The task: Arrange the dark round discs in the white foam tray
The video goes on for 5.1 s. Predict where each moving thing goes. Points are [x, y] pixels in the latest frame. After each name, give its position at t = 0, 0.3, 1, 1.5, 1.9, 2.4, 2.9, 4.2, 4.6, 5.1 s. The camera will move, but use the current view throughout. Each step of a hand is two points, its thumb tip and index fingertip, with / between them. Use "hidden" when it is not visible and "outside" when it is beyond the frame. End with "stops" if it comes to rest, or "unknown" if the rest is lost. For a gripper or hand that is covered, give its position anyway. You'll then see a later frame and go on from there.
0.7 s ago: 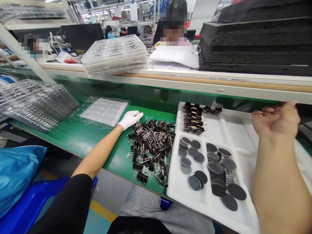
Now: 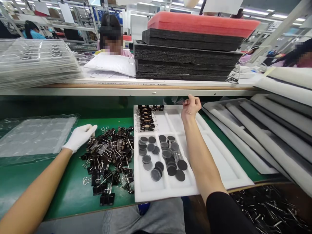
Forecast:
right hand: [188, 92]/[191, 101] [184, 93]/[182, 102] [185, 92]/[181, 99] [185, 92]/[182, 99] [185, 91]/[182, 97] [184, 93]/[181, 97] [181, 96]/[180, 99] [183, 97]/[180, 101] [182, 98]/[181, 100] [185, 94]/[182, 97]

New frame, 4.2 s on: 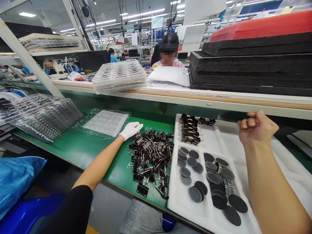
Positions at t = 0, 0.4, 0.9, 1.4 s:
right hand: [254, 113]/[249, 116] [253, 113]/[250, 116] [260, 109]/[253, 112] [255, 111]/[251, 112]

